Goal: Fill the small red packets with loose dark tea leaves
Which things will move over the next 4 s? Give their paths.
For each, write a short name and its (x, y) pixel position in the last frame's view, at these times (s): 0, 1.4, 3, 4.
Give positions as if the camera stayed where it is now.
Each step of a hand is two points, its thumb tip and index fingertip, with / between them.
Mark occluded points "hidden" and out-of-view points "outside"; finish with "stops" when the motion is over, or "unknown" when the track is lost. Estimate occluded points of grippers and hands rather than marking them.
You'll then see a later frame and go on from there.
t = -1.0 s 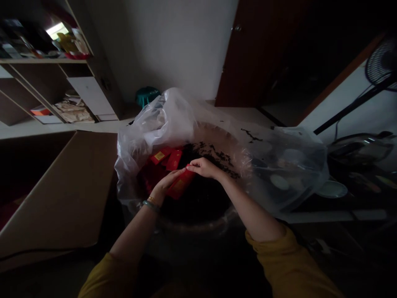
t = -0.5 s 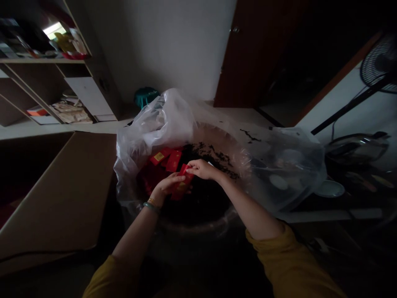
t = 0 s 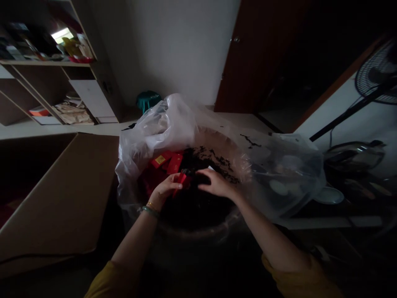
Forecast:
small red packet: (181, 182) (181, 181) (185, 181) (189, 173)
right hand: (198, 187)/(194, 173) (185, 183)/(182, 179) (192, 172)/(197, 175) (191, 173)/(189, 166)

